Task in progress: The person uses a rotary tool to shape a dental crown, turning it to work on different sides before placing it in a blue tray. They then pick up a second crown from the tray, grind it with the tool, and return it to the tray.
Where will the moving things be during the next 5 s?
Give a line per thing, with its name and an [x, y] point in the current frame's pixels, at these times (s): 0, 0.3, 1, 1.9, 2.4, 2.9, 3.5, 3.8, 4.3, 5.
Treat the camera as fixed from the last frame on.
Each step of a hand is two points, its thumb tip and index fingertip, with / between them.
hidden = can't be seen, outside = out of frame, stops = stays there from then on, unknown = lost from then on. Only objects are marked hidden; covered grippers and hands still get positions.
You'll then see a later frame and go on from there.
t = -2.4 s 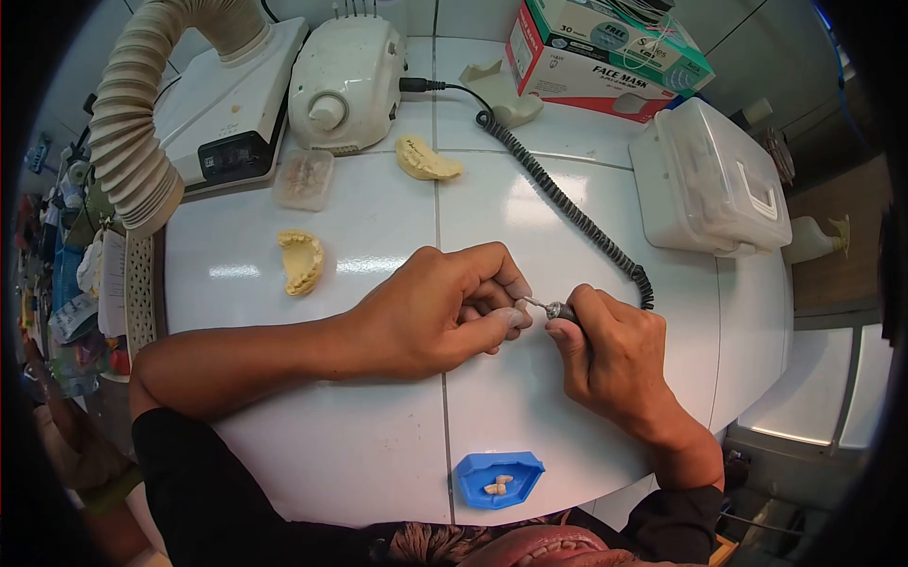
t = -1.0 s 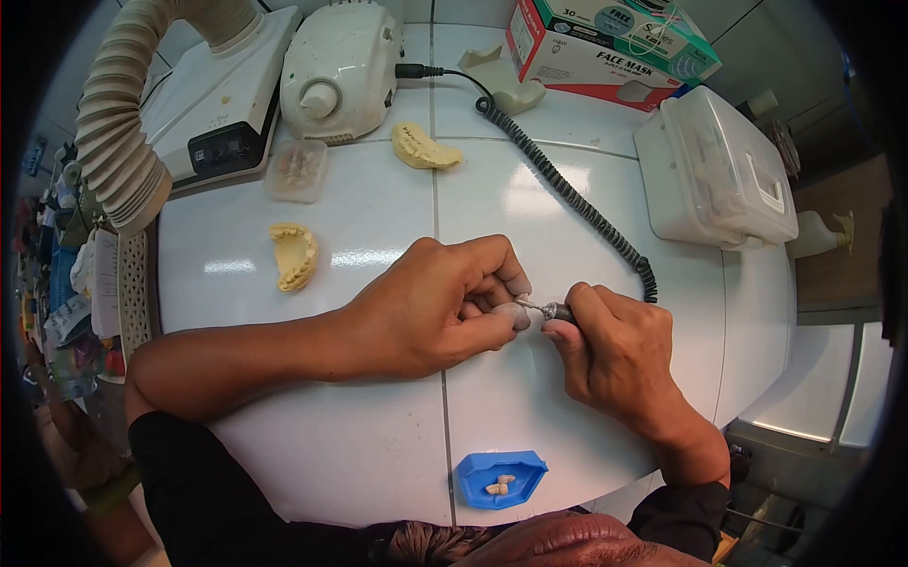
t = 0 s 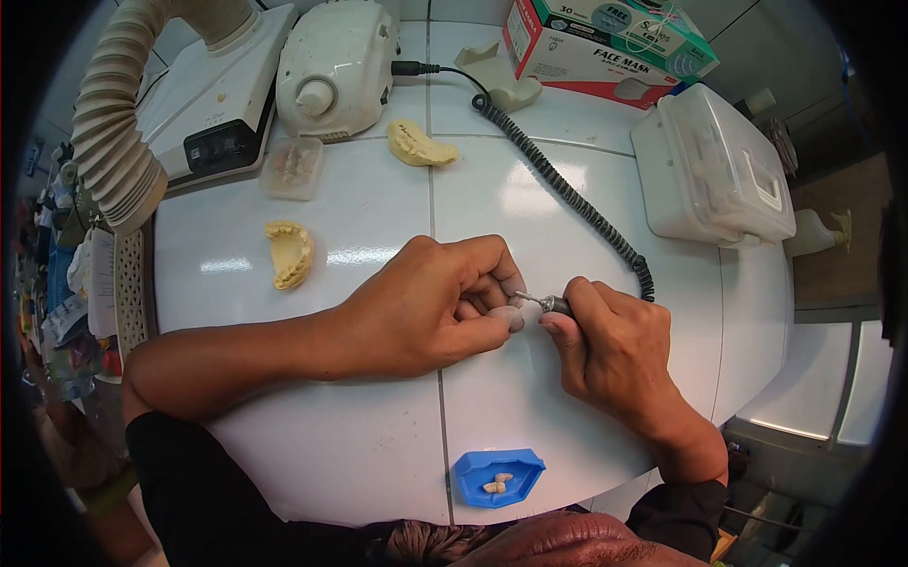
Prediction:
rotary tool handpiece with coiled cord: [558, 305] [558, 307] [558, 303] [590, 258] [597, 290] [598, 288] [600, 286] [598, 286] [599, 286] [568, 304]
small tooth-colored dental crown: [515, 302] [516, 302] [515, 300] [509, 273] [508, 275] [654, 382] [654, 465] [658, 487] [639, 468] [497, 279]
left hand: [505, 322]/[501, 305] [506, 323]/[502, 304] [506, 315]/[507, 298] [502, 279]/[512, 267] [504, 280]/[510, 273] [614, 418]/[681, 355] [626, 476]/[678, 456] [632, 499]/[662, 489] [623, 486]/[634, 461] [489, 293]/[494, 261]
right hand: [538, 317]/[578, 322] [537, 319]/[577, 323] [540, 316]/[578, 322] [590, 263]/[593, 275] [597, 304]/[599, 301] [598, 300]/[599, 299] [599, 299]/[600, 300] [598, 297]/[603, 304] [597, 297]/[601, 298] [569, 319]/[586, 308]

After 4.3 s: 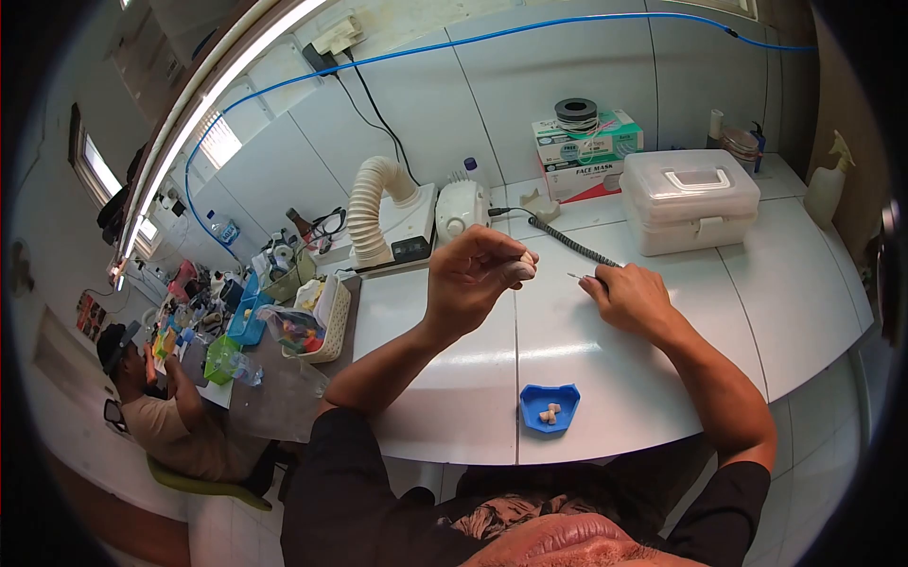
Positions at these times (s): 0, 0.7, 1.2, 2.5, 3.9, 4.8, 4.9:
rotary tool handpiece with coiled cord: [592, 281] [579, 295] [571, 303] stops
small tooth-colored dental crown: [526, 259] [542, 293] [541, 307] [544, 311] stops
left hand: [527, 270]/[518, 252] [538, 299]/[539, 284] [534, 317]/[536, 299] [540, 318]/[541, 305] stops
right hand: [585, 281]/[604, 294] [577, 300]/[596, 300] [573, 311]/[591, 307] stops

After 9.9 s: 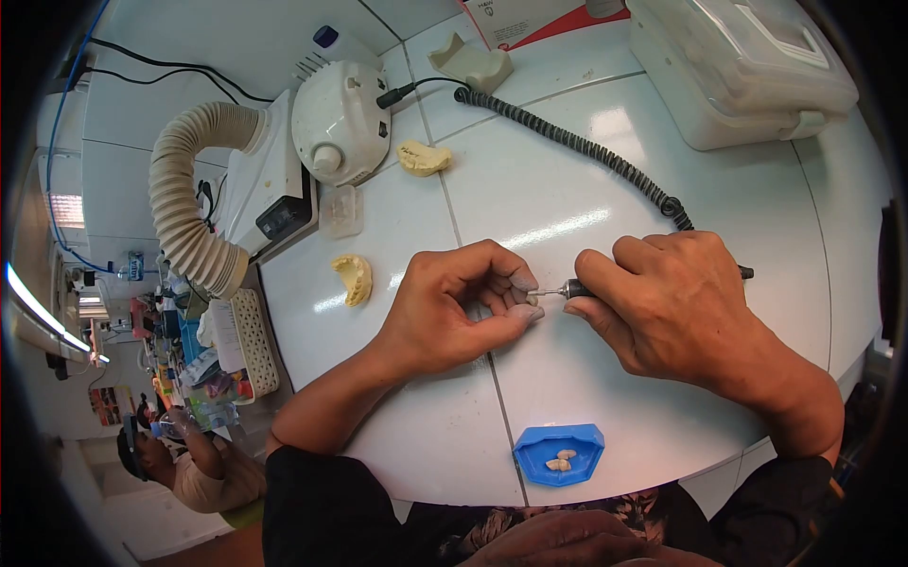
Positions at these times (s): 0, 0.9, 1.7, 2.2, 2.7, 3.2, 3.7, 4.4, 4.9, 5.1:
rotary tool handpiece with coiled cord: [576, 289] [577, 294] [579, 279] [579, 280] [583, 277] [580, 280] [580, 278] [588, 270] stops
small tooth-colored dental crown: [532, 299] [531, 297] [527, 288] [527, 288] [526, 286] [527, 287] [526, 288] [526, 277] [512, 268] [505, 263]
left hand: [520, 320]/[522, 289] [520, 319]/[522, 290] [532, 314]/[520, 285] [529, 309]/[518, 285] [529, 309]/[517, 284] [528, 308]/[518, 285] [527, 311]/[518, 285] [523, 302]/[520, 273] [508, 285]/[508, 262] [501, 279]/[503, 261]
right hand: [578, 304]/[611, 286] [578, 307]/[609, 289] [576, 299]/[605, 282] [576, 298]/[605, 281] [578, 298]/[607, 281] [580, 297]/[608, 283] [577, 297]/[606, 280] [583, 286]/[616, 277] stops

